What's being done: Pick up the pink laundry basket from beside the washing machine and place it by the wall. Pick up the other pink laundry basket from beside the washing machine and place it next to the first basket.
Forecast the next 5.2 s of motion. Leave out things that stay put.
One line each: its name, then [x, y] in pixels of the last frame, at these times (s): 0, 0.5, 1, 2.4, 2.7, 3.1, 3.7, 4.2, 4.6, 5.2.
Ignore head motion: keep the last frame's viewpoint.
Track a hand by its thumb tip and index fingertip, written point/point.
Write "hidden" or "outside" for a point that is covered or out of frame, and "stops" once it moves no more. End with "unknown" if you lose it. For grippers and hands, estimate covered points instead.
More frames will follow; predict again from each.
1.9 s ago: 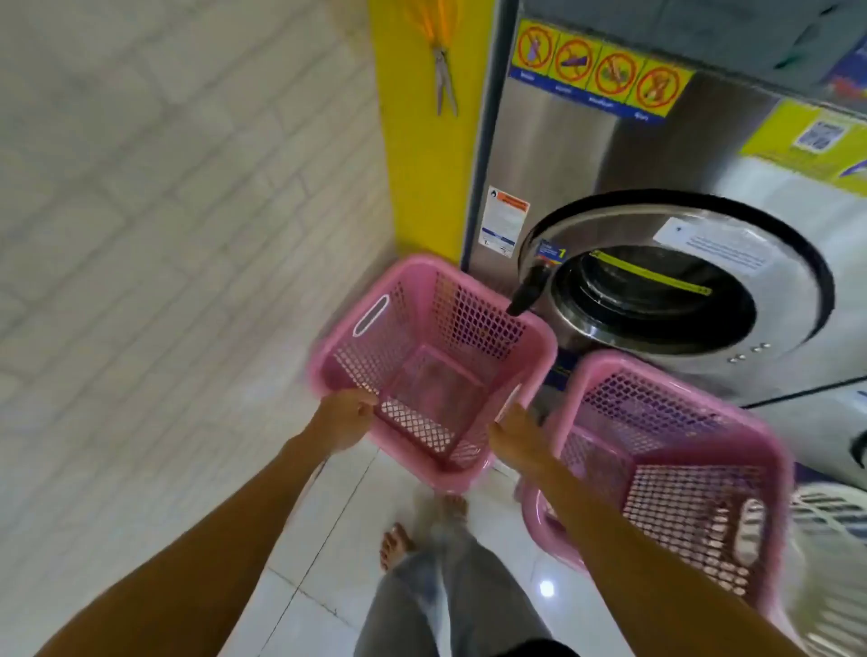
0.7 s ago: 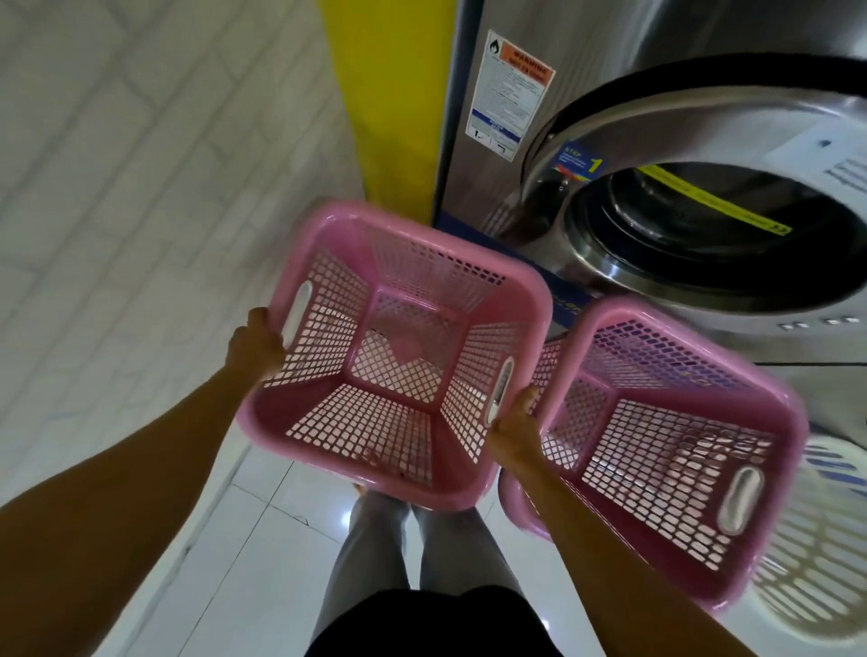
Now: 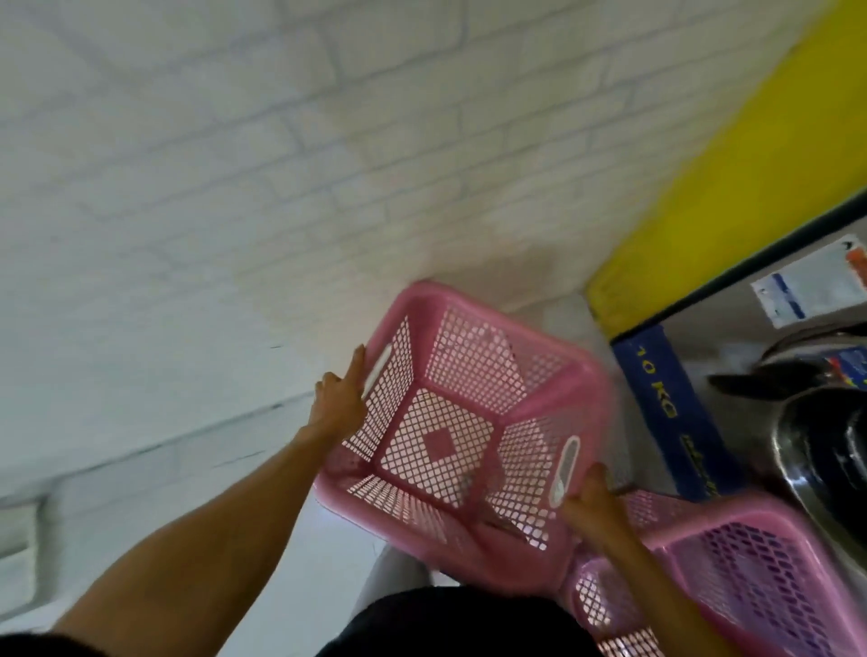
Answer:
pink laundry basket: [458, 436] [329, 541] outside outside outside outside outside stops
left hand: [372, 395]/[362, 346] [188, 605]/[154, 558] outside outside outside outside outside outside outside outside
right hand: [574, 506]/[586, 476] [430, 499]/[430, 444] [154, 613]/[141, 565] outside outside/[2, 533] [31, 559]/[46, 523] outside outside outside outside

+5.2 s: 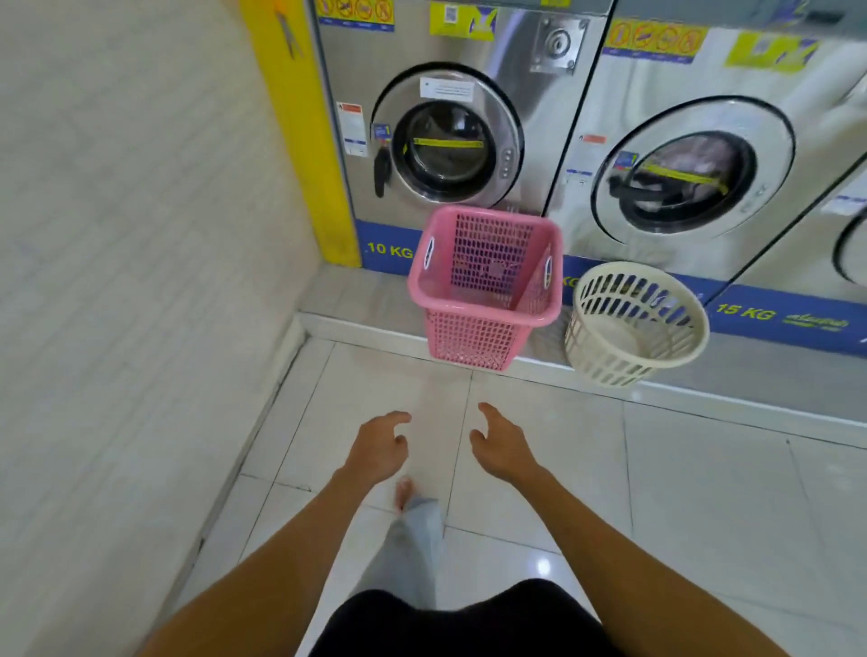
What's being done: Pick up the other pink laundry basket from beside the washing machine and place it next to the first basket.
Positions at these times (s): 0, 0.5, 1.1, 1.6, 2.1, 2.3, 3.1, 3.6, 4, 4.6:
pink laundry basket: [485, 282] [485, 282] [486, 272] [485, 284] [481, 291] [469, 297] [372, 425] [256, 567] [176, 616] [156, 625]
left hand: [398, 442]/[410, 421] [417, 333]/[426, 326] [434, 278]/[442, 276] [440, 259]/[432, 237] [421, 267]/[419, 240] [413, 287]/[399, 255] [360, 534]/[293, 525] outside outside outside
right hand: [475, 434]/[484, 406] [504, 325]/[511, 312] [531, 276]/[533, 277] [549, 275]/[565, 264] [551, 257]/[555, 246] [532, 255]/[533, 238] [384, 328]/[363, 308] [268, 440]/[238, 419] [201, 482]/[177, 471] [218, 522]/[216, 512]

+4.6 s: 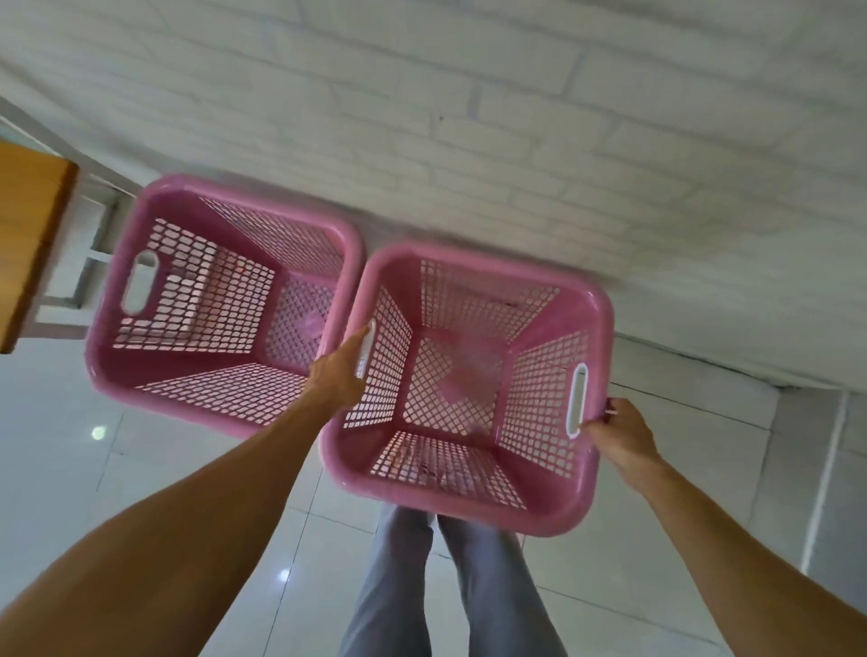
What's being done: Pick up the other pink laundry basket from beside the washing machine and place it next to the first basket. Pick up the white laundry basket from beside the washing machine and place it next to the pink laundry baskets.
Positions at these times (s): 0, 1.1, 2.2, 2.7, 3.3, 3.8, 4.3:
left hand: [351, 383]/[369, 320] [406, 457]/[422, 405] outside outside outside outside outside
right hand: [573, 432]/[581, 414] [550, 477]/[543, 484] outside outside outside outside outside

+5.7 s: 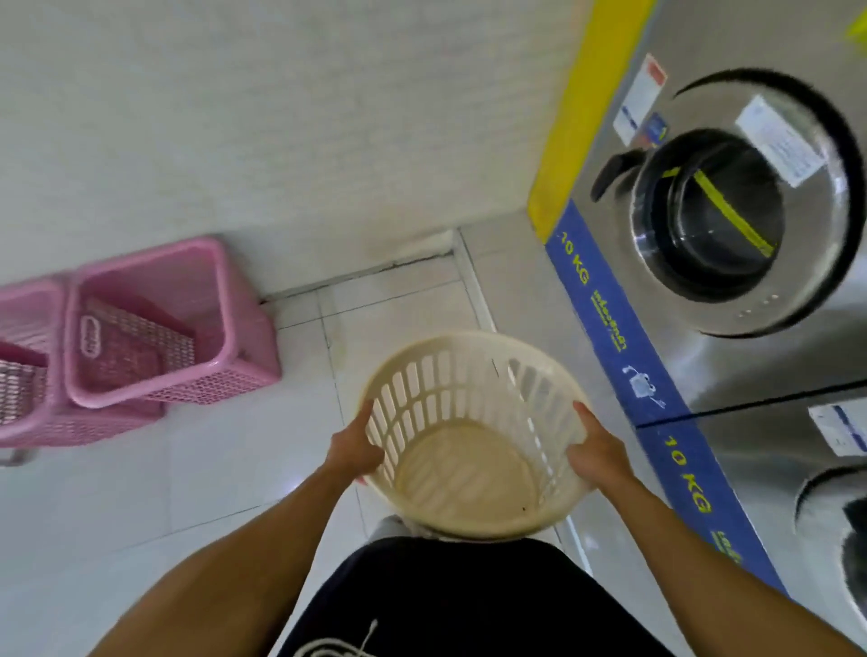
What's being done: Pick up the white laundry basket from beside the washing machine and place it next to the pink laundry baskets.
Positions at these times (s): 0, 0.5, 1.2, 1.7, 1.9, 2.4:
round white laundry basket: [474, 436] [363, 318] [329, 282] [324, 306] [323, 310] [309, 302]
left hand: [378, 454]/[371, 398] [286, 353]/[254, 307] [273, 315]/[236, 294] [289, 340]/[255, 327] [291, 344]/[257, 330] [282, 333]/[252, 326]
right hand: [574, 450]/[577, 403] [455, 297]/[443, 258] [380, 237]/[367, 214] [364, 270]/[353, 251] [365, 277]/[353, 257] [353, 273]/[348, 254]

